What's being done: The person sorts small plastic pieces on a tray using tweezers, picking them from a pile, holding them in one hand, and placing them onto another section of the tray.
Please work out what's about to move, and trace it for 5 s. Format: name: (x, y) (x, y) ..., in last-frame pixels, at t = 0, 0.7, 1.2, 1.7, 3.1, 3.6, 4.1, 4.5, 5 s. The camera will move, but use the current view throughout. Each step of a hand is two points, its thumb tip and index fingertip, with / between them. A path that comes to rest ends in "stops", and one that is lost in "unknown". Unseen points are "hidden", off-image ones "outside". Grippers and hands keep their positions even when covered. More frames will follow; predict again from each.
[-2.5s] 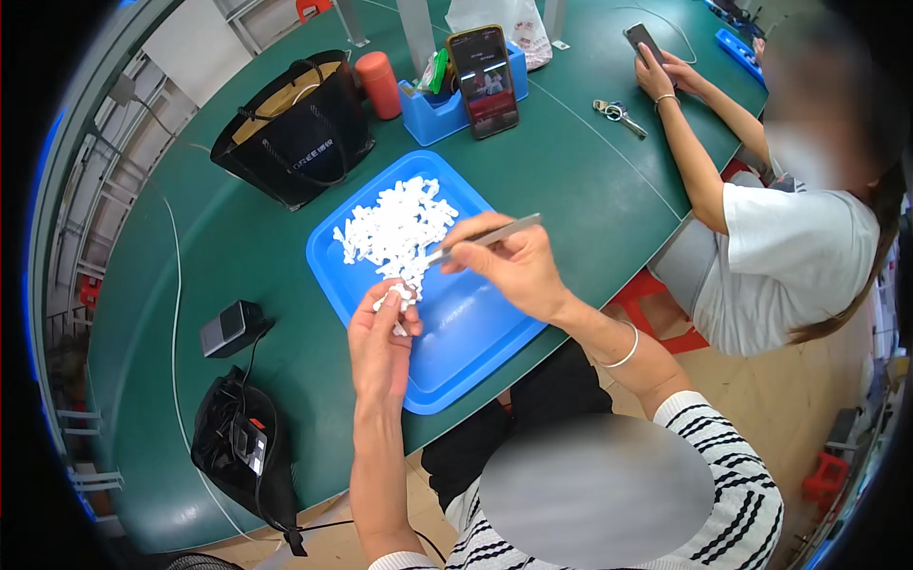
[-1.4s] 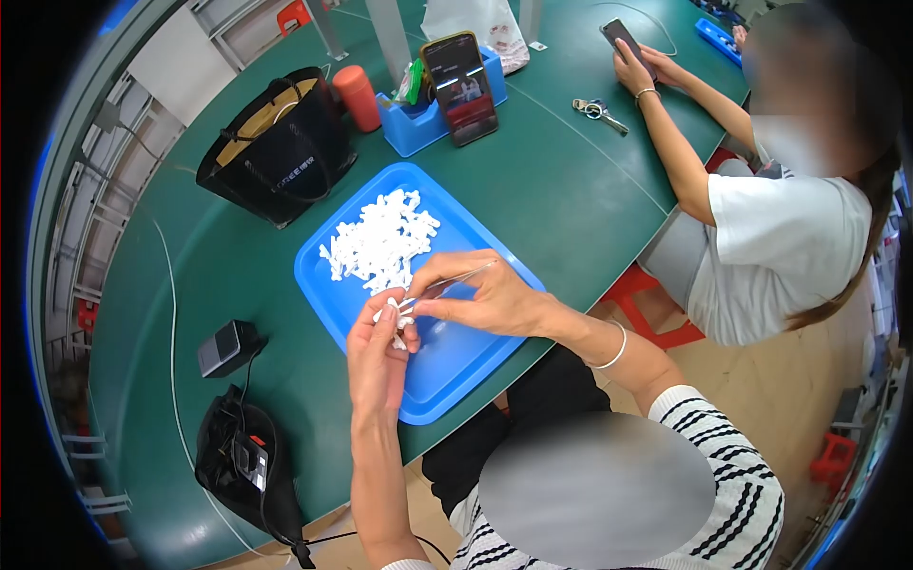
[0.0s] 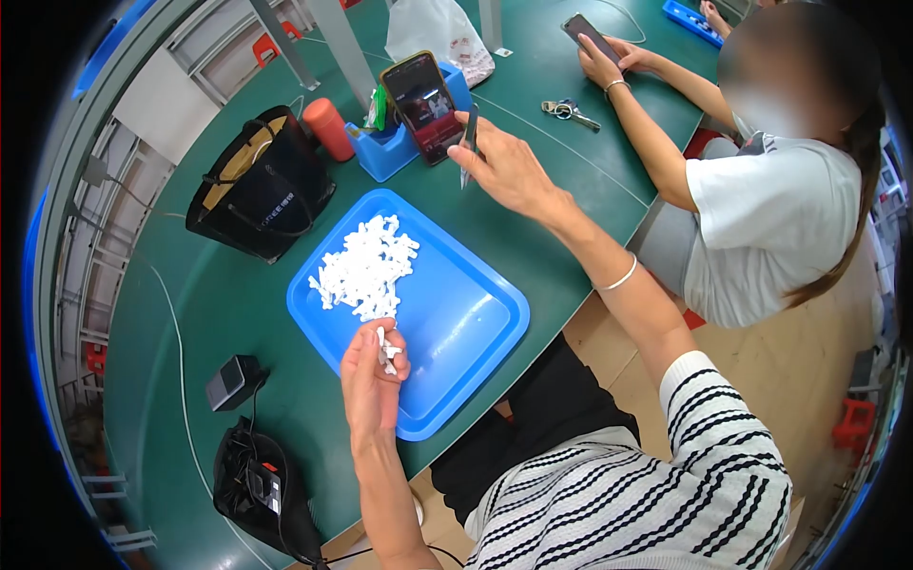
metal tweezers: (468, 147) (440, 141) (367, 289) (375, 317) (388, 292) (386, 298) (388, 290) stops
handful of small white plastic pieces: (387, 352) (388, 352) (368, 345) (370, 349) (367, 344) (364, 347) (345, 361) (344, 356) (357, 349)
left hand: (368, 330)/(390, 322) (371, 330)/(392, 324) (349, 334)/(361, 314) (346, 329)/(356, 314) (340, 330)/(368, 328) (337, 330)/(364, 318) (312, 336)/(337, 351) (356, 336)/(355, 322) (393, 338)/(380, 330)
right hand: (453, 152)/(465, 154) (430, 151)/(441, 141) (353, 316)/(349, 301) (369, 339)/(361, 329) (373, 328)/(364, 322) (374, 322)/(364, 316) (377, 314)/(372, 307) (382, 315)/(386, 310) (379, 312)/(387, 304)

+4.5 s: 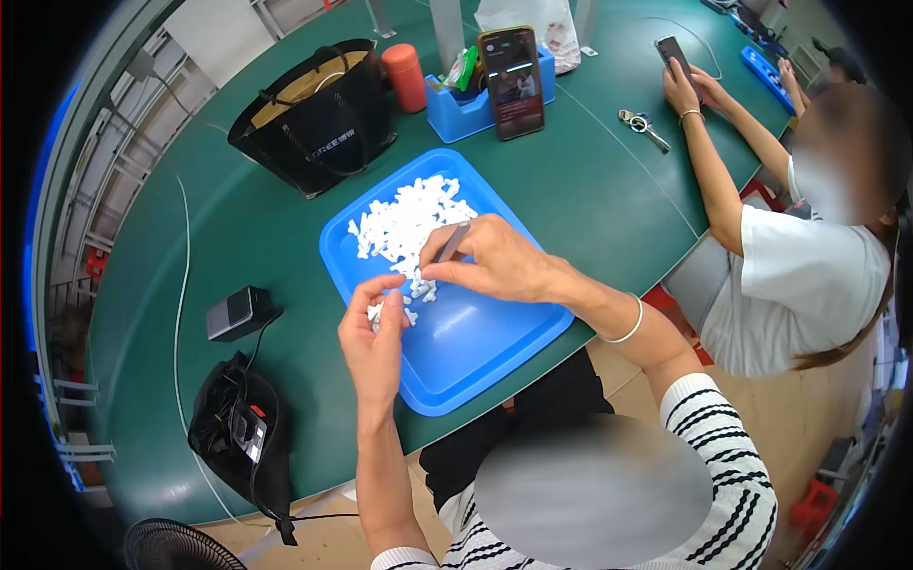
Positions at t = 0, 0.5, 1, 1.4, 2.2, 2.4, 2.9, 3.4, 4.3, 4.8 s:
metal tweezers: (448, 249) (441, 253) (441, 237) (441, 246) (433, 273) (437, 267) (445, 219) (421, 287) (437, 242) (446, 222)
handful of small white plastic pieces: (379, 312) (394, 307) (408, 302) (385, 317) (411, 330) (410, 336) (369, 353) (375, 357) (372, 320) (371, 301)
left hand: (398, 293)/(400, 278) (432, 304)/(422, 292) (425, 299)/(415, 295) (378, 291)/(390, 289) (396, 297)/(415, 295) (395, 299)/(413, 296) (353, 325)/(366, 319) (355, 324)/(375, 325) (395, 289)/(404, 286) (365, 257)/(378, 256)
right hand: (435, 277)/(438, 273) (432, 274)/(438, 267) (435, 260)/(441, 254) (433, 278)/(423, 263) (444, 302)/(432, 288) (447, 302)/(437, 291) (439, 254)/(432, 250) (430, 317)/(422, 306) (435, 279)/(428, 275) (436, 247)/(438, 239)

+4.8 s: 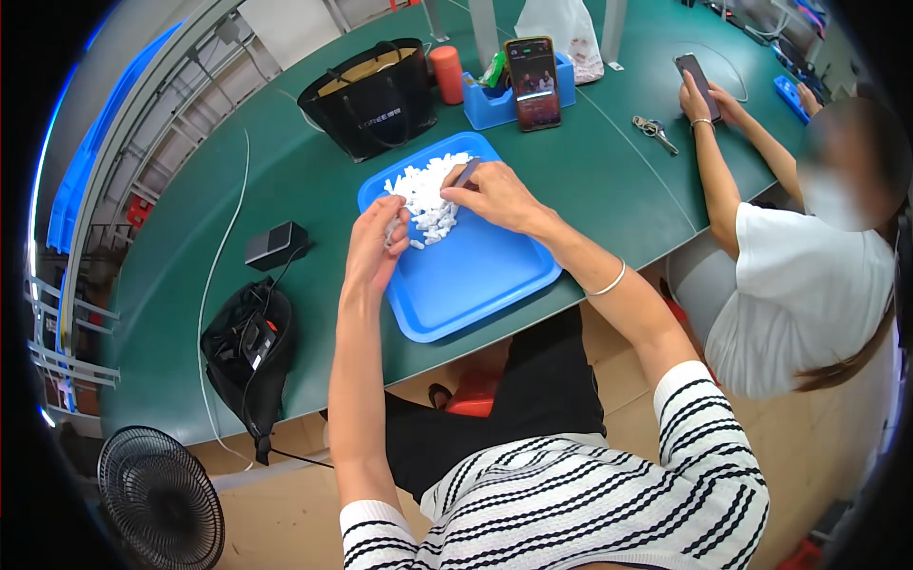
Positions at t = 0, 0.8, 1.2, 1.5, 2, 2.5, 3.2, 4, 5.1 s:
metal tweezers: (461, 181) (480, 157) (480, 160) (451, 184) (453, 206) (455, 227) stops
handful of small white plastic pieces: (389, 232) (396, 222) (398, 217) (400, 213) (392, 207) (392, 208) (385, 214) (379, 214) (389, 215)
left hand: (391, 195)/(402, 198) (422, 202)/(422, 208) (421, 201)/(422, 208) (396, 191)/(407, 195) (390, 186)/(399, 193) (388, 186)/(396, 196) (382, 187)/(388, 205) (372, 191)/(378, 212) (385, 190)/(397, 201)
right hand: (447, 194)/(451, 192) (452, 168)/(450, 165) (448, 174)/(451, 178) (443, 194)/(438, 183) (465, 219)/(441, 212) (481, 212)/(457, 200) (515, 377)/(509, 371) (499, 319)/(497, 312) (487, 249)/(462, 237)

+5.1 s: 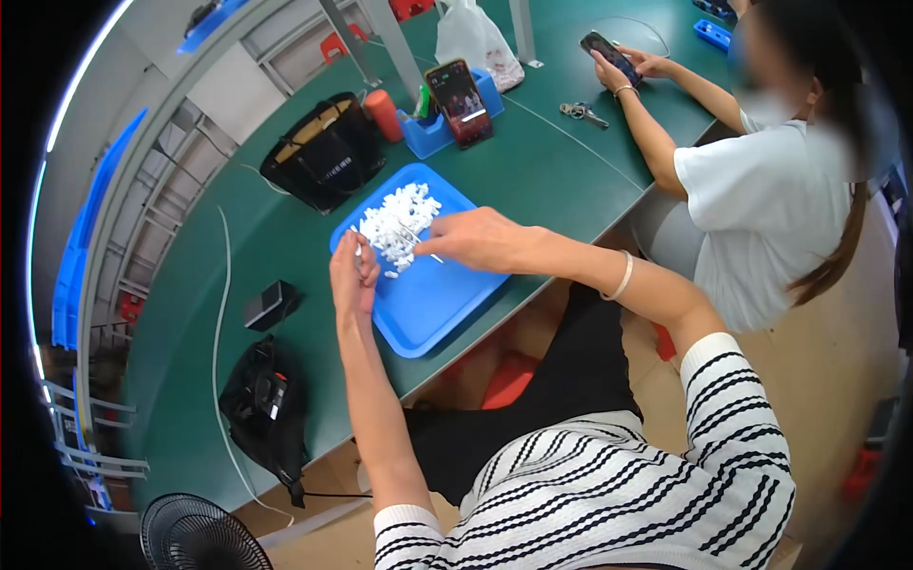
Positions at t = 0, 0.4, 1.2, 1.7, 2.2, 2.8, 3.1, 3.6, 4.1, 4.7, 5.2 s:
metal tweezers: (427, 252) (428, 254) (413, 264) (426, 200) (421, 201) (408, 190) (415, 200) (417, 199) (420, 198) (422, 196) (420, 223)
handful of small white plastic pieces: (358, 252) (359, 252) (362, 249) (373, 250) (376, 252) (380, 253) (380, 253) (380, 255) (379, 252) (374, 252) (362, 262)
left hand: (350, 231)/(363, 238) (348, 231)/(362, 238) (353, 229)/(364, 237) (363, 228)/(375, 230) (416, 250)/(406, 241) (384, 236)/(388, 236) (379, 236)/(383, 234) (379, 238)/(384, 234) (387, 239)/(387, 237) (386, 241)/(384, 237) (356, 233)/(364, 239)
right hand: (446, 258)/(423, 254) (424, 250)/(402, 248) (420, 252)/(410, 247) (417, 218)/(422, 210) (412, 215)/(418, 207) (390, 197)/(392, 202) (394, 205)/(396, 212) (396, 205)/(394, 208) (399, 200)/(396, 205) (398, 201)/(395, 206) (404, 234)/(404, 234)

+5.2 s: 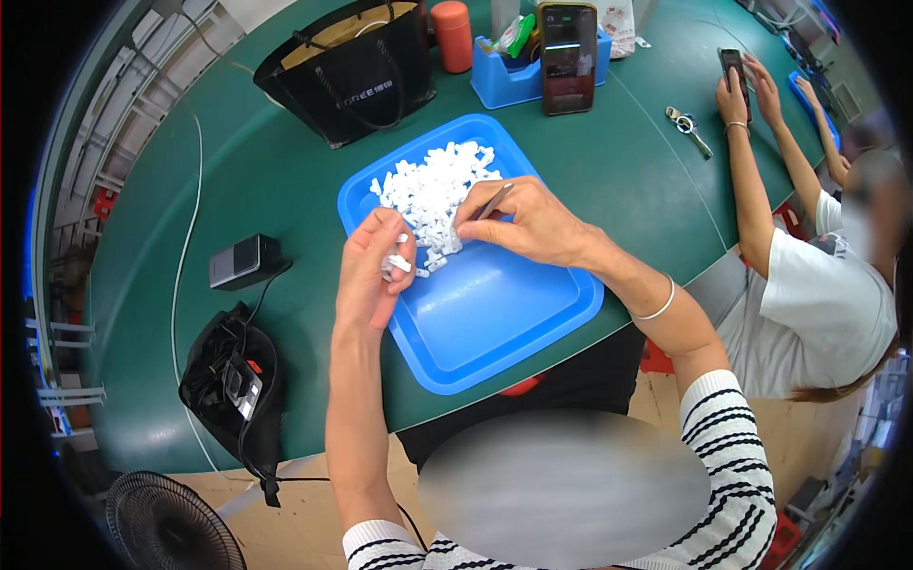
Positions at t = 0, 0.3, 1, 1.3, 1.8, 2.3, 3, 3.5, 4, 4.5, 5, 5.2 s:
metal tweezers: (484, 211) (495, 193) (499, 183) (505, 171) (503, 166) (517, 157) (501, 184) (483, 207) (567, 111) (516, 160) (506, 176) (520, 167)
handful of small white plastic pieces: (395, 261) (411, 254) (424, 252) (417, 249) (399, 252) (416, 259) (417, 251) (415, 248) (453, 253) (444, 255) (435, 257) (432, 258)
left hand: (393, 214)/(402, 223) (425, 223)/(432, 221) (454, 244)/(456, 227) (445, 237)/(449, 227) (401, 220)/(424, 208) (417, 216)/(431, 219) (436, 226)/(444, 226) (433, 222)/(439, 225) (468, 246)/(468, 229) (469, 245)/(463, 241) (435, 220)/(440, 225) (424, 219)/(432, 225)
right hand: (468, 234)/(466, 232) (473, 216)/(474, 216) (475, 208)/(479, 211) (481, 192)/(481, 198) (488, 180)/(490, 179) (491, 172)/(488, 179) (476, 202)/(469, 204) (474, 226)/(477, 221) (560, 92)/(555, 122) (497, 171)/(493, 184) (487, 189)/(483, 195) (500, 178)/(494, 186)

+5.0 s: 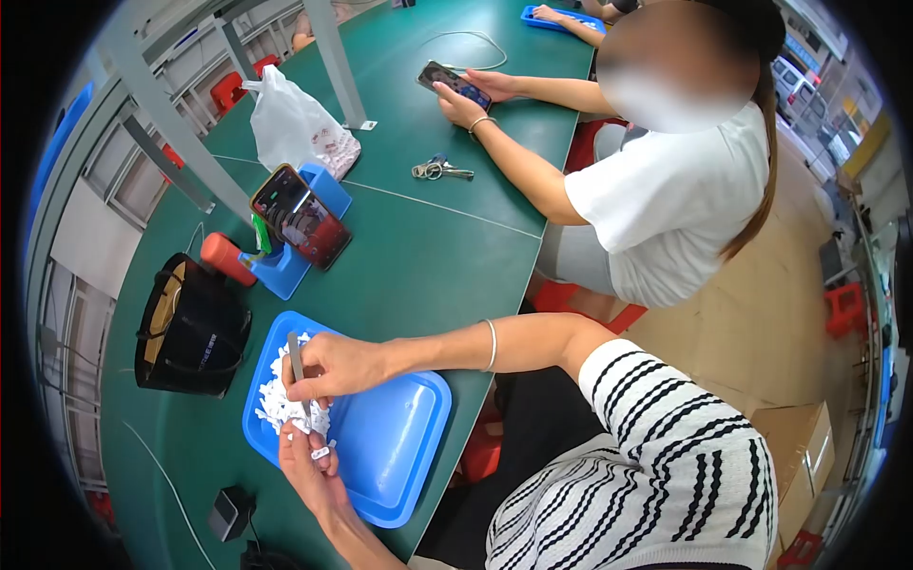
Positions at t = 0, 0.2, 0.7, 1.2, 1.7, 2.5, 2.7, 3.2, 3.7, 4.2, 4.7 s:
metal tweezers: (298, 373) (296, 365) (298, 371) (296, 362) (298, 369) (303, 363) (299, 353) (297, 357) (297, 344) (326, 346) (317, 368)
handful of small white plastic pieces: (312, 446) (312, 447) (318, 447) (315, 449) (315, 448) (302, 460) (307, 455) (302, 444) (305, 446) (320, 437) (329, 436)
single small white plastic piece: hidden hidden hidden hidden hidden hidden hidden hidden (361, 382) (362, 380) (341, 401)
left hand: (292, 424)/(301, 423) (287, 428)/(296, 426) (287, 425)/(300, 422) (288, 426)/(296, 426) (287, 426)/(301, 424) (267, 435)/(284, 432) (283, 427)/(298, 428) (303, 423)/(303, 405) (303, 423)/(311, 415) (332, 416)/(340, 419) (341, 418)/(342, 411)
right hand: (291, 395)/(297, 395) (286, 387)/(294, 388) (295, 399)/(298, 399) (285, 384)/(296, 388) (290, 391)/(295, 393) (302, 382)/(304, 376) (290, 380)/(296, 377) (289, 378)/(294, 381) (286, 366)/(294, 368) (323, 363)/(342, 344) (324, 391)/(331, 370)

